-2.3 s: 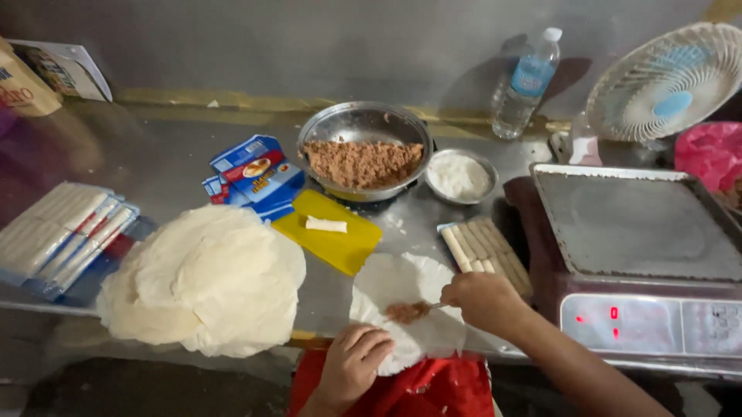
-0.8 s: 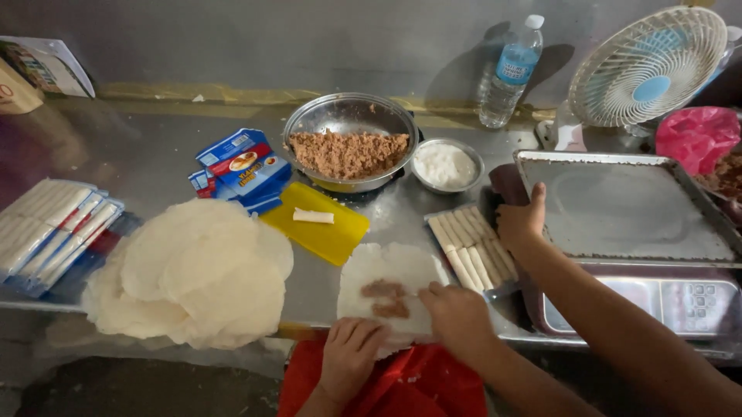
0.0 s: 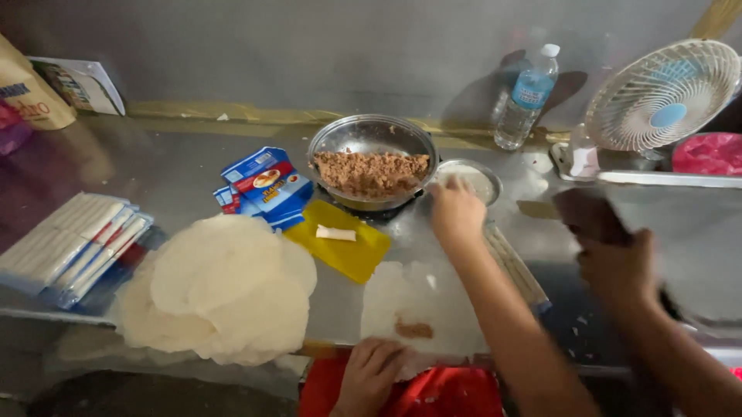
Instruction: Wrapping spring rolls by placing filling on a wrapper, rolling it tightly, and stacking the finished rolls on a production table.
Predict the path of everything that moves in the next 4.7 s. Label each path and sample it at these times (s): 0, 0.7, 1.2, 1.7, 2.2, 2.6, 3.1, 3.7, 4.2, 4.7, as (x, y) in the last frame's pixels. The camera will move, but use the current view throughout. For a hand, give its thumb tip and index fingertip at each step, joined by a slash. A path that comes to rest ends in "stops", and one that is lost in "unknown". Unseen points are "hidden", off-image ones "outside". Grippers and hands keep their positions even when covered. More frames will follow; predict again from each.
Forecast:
metal spoon: (427, 186) (446, 192) stops
spring roll wrapper with meat filling: (415, 315) (412, 290) (420, 300) (404, 294) (413, 294) (410, 294) (411, 291) (408, 288) (407, 280) (407, 275)
left hand: (409, 365)/(411, 350) (391, 289)/(391, 252) (422, 324)/(423, 311) (388, 321)/(395, 288) (411, 325)/(413, 307) (407, 314)/(404, 311) (409, 321)/(406, 320) (394, 304)/(394, 305) (397, 299)/(396, 298) (389, 277)/(392, 278)
right hand: (586, 265)/(575, 254) (435, 298)/(417, 286) (438, 326)/(436, 323) (419, 337)/(408, 315) (428, 326)/(419, 312) (415, 311)/(415, 312) (419, 315)/(416, 316) (411, 298)/(411, 302) (407, 297)/(408, 293) (412, 274)/(402, 274)

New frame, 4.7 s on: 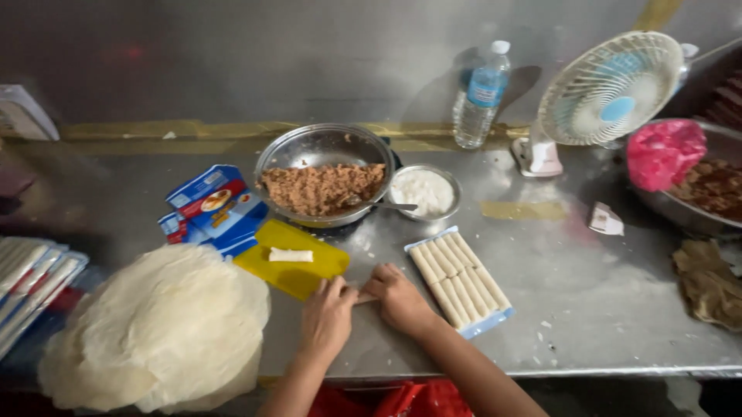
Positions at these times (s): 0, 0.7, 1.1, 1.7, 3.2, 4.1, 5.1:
spring roll wrapper with meat filling: (364, 297) (380, 360) (364, 316) (380, 306) stops
blue pack of spring rolls: (458, 281) (458, 281) (458, 281) (445, 290) (442, 307) (442, 313) (436, 308)
left hand: (349, 298)/(353, 298) (369, 364)/(374, 367) (336, 318)/(342, 305) (451, 359)/(442, 318) (447, 358)/(445, 314) (440, 376)/(418, 350) (428, 358)/(423, 331)
right hand: (371, 294)/(361, 293) (388, 387)/(383, 350) (340, 310)/(364, 272) (485, 317)/(478, 301) (462, 355)/(469, 353) (479, 373)/(476, 366) (451, 355)/(454, 358)

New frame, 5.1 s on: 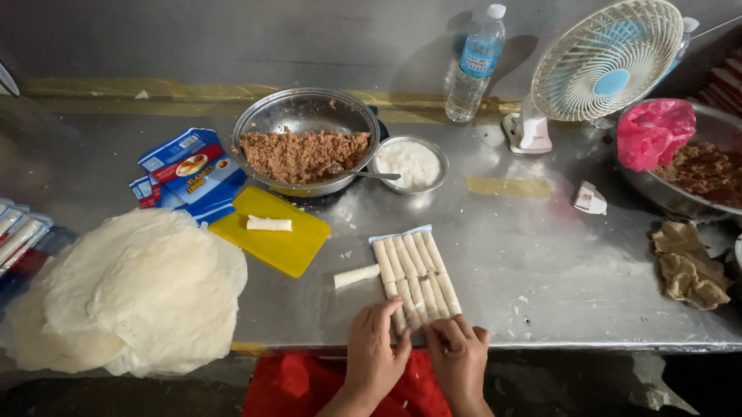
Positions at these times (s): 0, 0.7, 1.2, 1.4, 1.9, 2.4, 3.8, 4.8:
blue pack of spring rolls: (415, 281) (417, 281) (415, 287) (431, 295) stops
long white spring roll: hidden hidden hidden hidden hidden hidden (457, 304) (258, 211)
left hand: (405, 330)/(401, 303) (413, 328)/(407, 333) (444, 327)/(435, 335) (407, 255)/(386, 231) (424, 240)/(419, 249) (429, 245)/(410, 252) (422, 243)/(411, 229) (400, 273)/(393, 245)
right hand: (428, 327)/(432, 331) (433, 339)/(432, 333) (431, 318)/(433, 274) (439, 317)/(455, 274) (441, 306)/(446, 293) (444, 288)/(444, 281) (485, 331)/(487, 320) (462, 340)/(451, 301)

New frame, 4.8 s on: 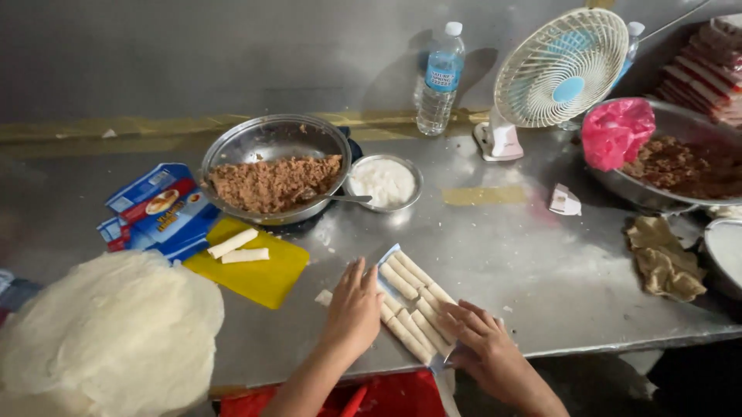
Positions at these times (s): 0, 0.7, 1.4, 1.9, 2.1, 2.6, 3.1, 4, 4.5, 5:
spring roll wrapper with meat filling: (326, 299) (326, 299) (326, 299) (326, 299) (326, 299) (326, 299) (347, 321) (447, 332) hidden hidden
blue pack of spring rolls: (415, 307) (407, 290) (400, 283) (401, 282) (403, 285) (402, 282) (405, 286) (406, 283) (399, 283) (396, 287)
left hand: (381, 293)/(373, 265) (365, 266)/(387, 255) (430, 324)/(395, 263) (418, 328)/(400, 277) (419, 331)/(393, 274) (418, 332)/(399, 282) (333, 321)/(338, 308) (418, 328)/(413, 332) (403, 336)/(405, 341) (419, 343)/(402, 301)
right hand: (449, 356)/(435, 317) (423, 287)/(429, 288) (437, 321)/(422, 271) (431, 307)/(429, 289) (415, 305)/(429, 275) (409, 281)/(427, 274) (459, 305)/(449, 303) (446, 340)/(450, 335) (432, 323)/(443, 305) (434, 326)/(442, 315)

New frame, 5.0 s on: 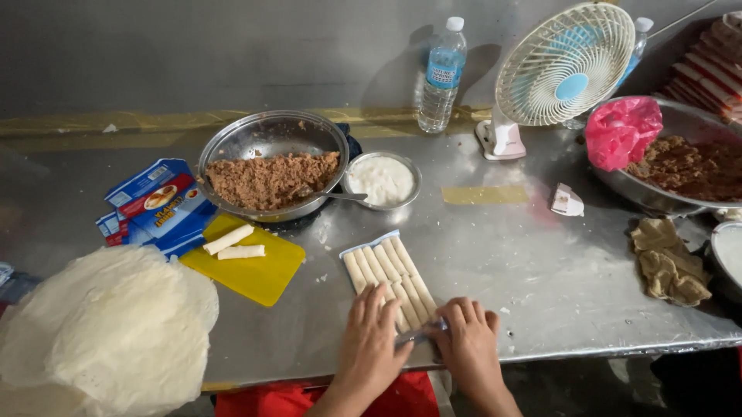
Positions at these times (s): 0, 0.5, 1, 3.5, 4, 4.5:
left hand: (414, 343)/(398, 301) (426, 337)/(409, 277) (430, 337)/(407, 279) unknown
right hand: (431, 327)/(438, 316) (446, 331)/(443, 334) (447, 333)/(450, 331) unknown

